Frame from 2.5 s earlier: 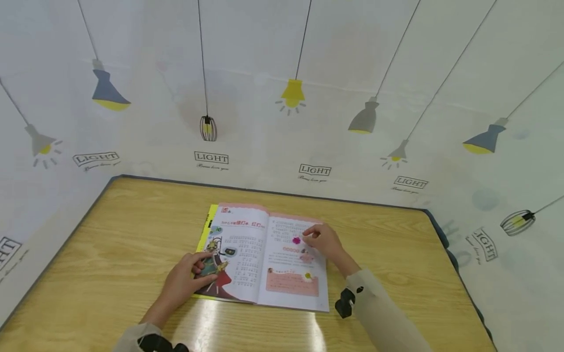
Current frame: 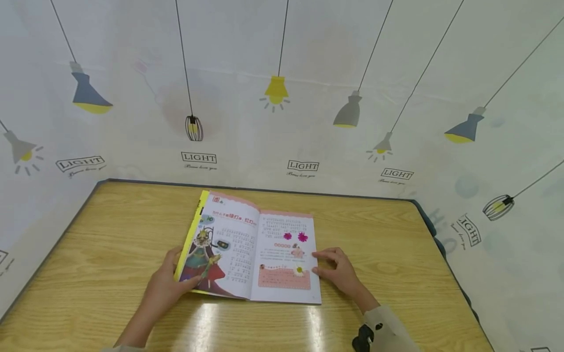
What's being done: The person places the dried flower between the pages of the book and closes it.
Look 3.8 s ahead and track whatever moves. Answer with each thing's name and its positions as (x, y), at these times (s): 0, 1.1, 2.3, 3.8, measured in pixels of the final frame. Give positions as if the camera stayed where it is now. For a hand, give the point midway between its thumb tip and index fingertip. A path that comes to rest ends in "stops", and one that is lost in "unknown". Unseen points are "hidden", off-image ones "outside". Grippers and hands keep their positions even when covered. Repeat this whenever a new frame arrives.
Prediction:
children's book with yellow cover: (252, 251) (270, 252) (284, 249) (284, 255)
left hand: (198, 257) (241, 250) (306, 260) (301, 279)

